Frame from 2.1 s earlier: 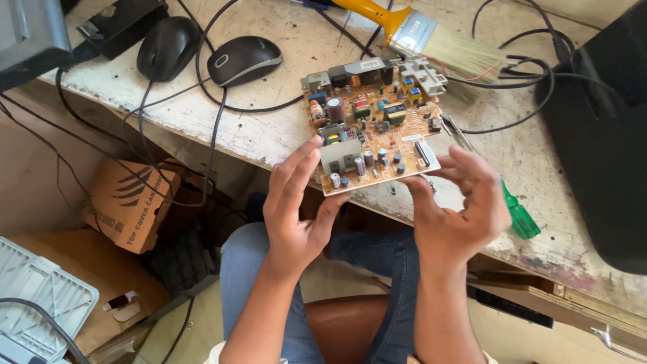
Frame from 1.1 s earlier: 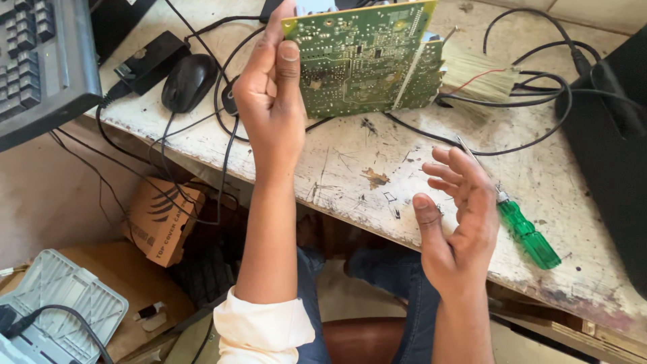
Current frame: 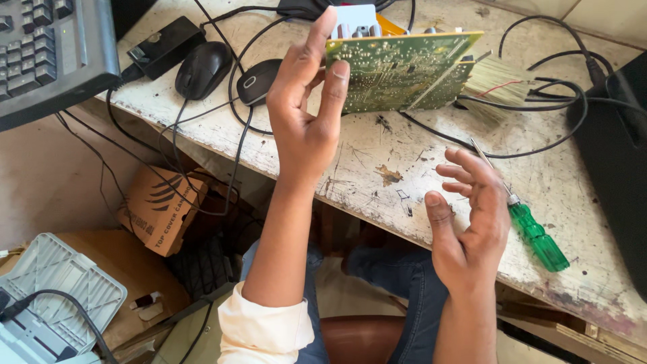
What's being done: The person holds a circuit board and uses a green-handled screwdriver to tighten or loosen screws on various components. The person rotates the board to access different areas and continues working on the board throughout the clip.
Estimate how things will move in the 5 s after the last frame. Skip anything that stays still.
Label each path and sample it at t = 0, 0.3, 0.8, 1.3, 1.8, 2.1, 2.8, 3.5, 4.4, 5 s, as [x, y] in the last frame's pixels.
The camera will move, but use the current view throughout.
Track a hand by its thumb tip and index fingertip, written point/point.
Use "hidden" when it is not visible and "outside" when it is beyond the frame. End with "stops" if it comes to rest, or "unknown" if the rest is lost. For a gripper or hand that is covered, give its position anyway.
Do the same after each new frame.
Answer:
brown circuit board: [400, 71] [394, 96] [394, 146] [392, 159] [408, 165] [406, 166] [384, 177] [383, 179] [384, 180] [382, 175]
left hand: [343, 68]/[330, 27] [341, 110]/[328, 72] [346, 177]/[334, 134] [351, 206]/[346, 169] [388, 220]/[354, 175] [385, 220]/[356, 182] [345, 237]/[345, 205] [372, 249]/[359, 205] [324, 211]/[315, 181] [366, 241]/[354, 192]
right hand: [429, 190]/[460, 154] [426, 190]/[459, 158] [430, 193]/[464, 164] [460, 195]/[469, 169] [464, 192]/[470, 170] [465, 200]/[462, 176] [471, 216]/[459, 207] [380, 234]/[376, 226] [439, 217]/[457, 193] [419, 245]/[439, 210]

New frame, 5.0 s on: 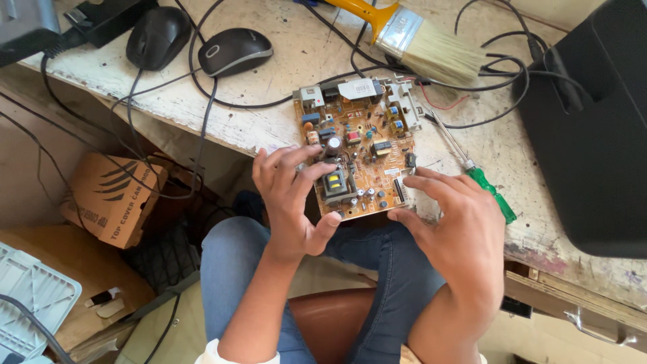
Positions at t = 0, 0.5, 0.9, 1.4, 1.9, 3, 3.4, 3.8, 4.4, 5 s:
brown circuit board: [357, 148] [348, 138] [325, 125] [334, 127] stops
green-handled screwdriver: [469, 166] [469, 166] [469, 166] [488, 174] [498, 242] [470, 279] [525, 252] [425, 204] [414, 270] [405, 270]
left hand: [344, 210]/[329, 165] [354, 208]/[327, 165] [343, 191]/[312, 157] [366, 211]/[358, 200] [329, 212]/[325, 198] [371, 246]/[374, 242] [404, 228]/[404, 221] [384, 227]/[387, 226] [381, 230]/[391, 223] [364, 218]/[377, 217]
right hand: [393, 216]/[410, 181] [397, 198]/[406, 166] [402, 188]/[421, 152] [524, 196]/[527, 187] [502, 256]/[511, 257] [484, 287]/[488, 273] [486, 259]/[500, 239] [428, 201]/[429, 182] [386, 228]/[392, 221] [394, 265]/[409, 250]

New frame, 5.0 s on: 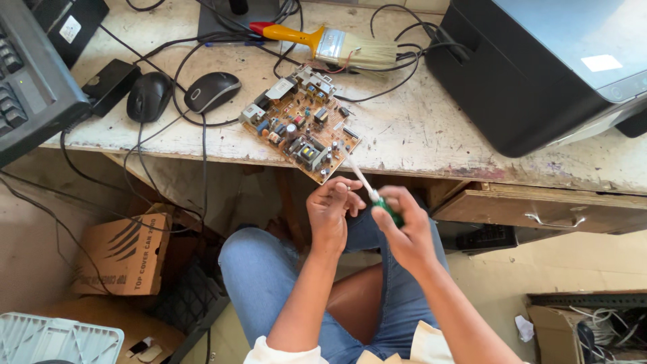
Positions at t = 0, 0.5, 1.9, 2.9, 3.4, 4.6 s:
green-handled screwdriver: [374, 196] [400, 232] [371, 206] stops
left hand: [341, 185]/[351, 183] [345, 186]/[356, 184] [340, 183]/[355, 177] [340, 182]/[354, 178] [333, 189]/[331, 199] [329, 178]/[312, 159]
right hand: [374, 212]/[381, 197] [401, 243]/[407, 231] [372, 218]/[380, 207] [371, 216]/[378, 206] [370, 218]/[382, 207] [375, 208]/[384, 207]

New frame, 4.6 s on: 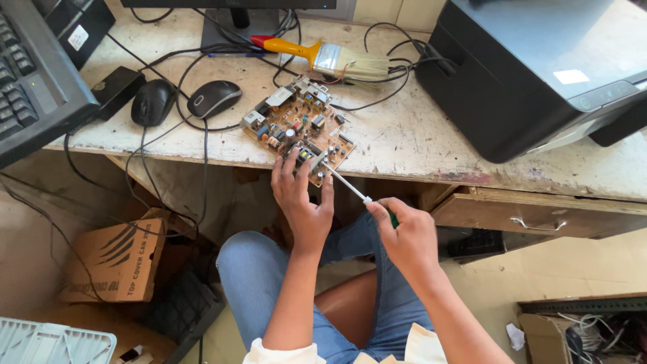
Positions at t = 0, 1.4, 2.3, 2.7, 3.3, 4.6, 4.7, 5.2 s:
green-handled screwdriver: [367, 200] [366, 201] [364, 202] [366, 198] [366, 198] [366, 199] [365, 198] [398, 190]
right hand: [370, 205]/[378, 204] [363, 210]/[382, 208] [362, 211]/[378, 207] [365, 207]/[377, 203] [365, 206]/[376, 203] [363, 210]/[373, 193] [365, 211]/[371, 195] [397, 199]/[403, 186]

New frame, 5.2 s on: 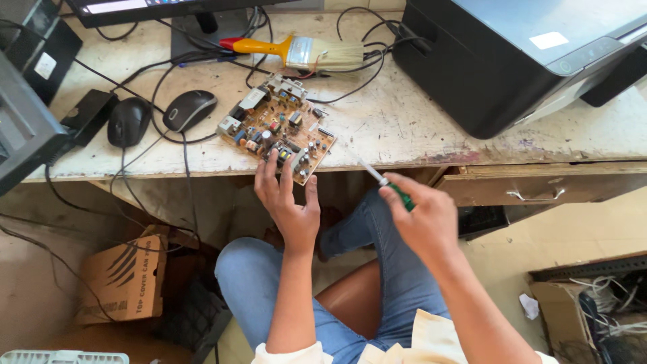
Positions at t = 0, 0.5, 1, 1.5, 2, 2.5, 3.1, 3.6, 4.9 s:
green-handled screwdriver: [383, 181] [387, 174] [360, 140] [351, 175] [376, 203] [387, 207] [390, 209] [377, 194] [364, 180]
left hand: [313, 177]/[292, 157] [317, 181]/[296, 169] [336, 183]/[333, 180] [339, 185]/[337, 176] [330, 188]/[325, 184] [332, 189]/[328, 185] [333, 194]/[331, 186] [310, 177]/[295, 170] [306, 174]/[297, 169]
right hand: [382, 191]/[388, 176] [385, 182]/[391, 165] [355, 150]/[366, 139] [348, 182]/[354, 178] [378, 213]/[379, 202] [389, 217]/[392, 202] [392, 220]/[394, 206] [378, 204]/[382, 191] [366, 190]/[371, 175]

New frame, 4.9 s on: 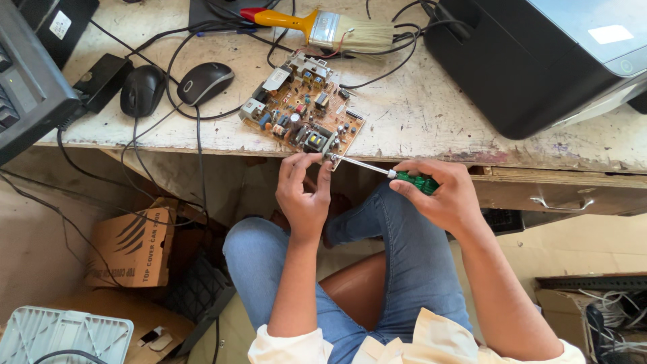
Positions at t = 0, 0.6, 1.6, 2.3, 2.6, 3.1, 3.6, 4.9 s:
green-handled screwdriver: [391, 174] [392, 173] [389, 174] [399, 161] [394, 167] [390, 131] [397, 133] [399, 151]
right hand: [393, 185]/[399, 169] [392, 184]/[399, 167] [389, 185]/[396, 170] [386, 176]/[393, 162] [397, 176]/[407, 160] [395, 138]/[400, 126] [403, 138]/[411, 124] [407, 154]/[413, 141]

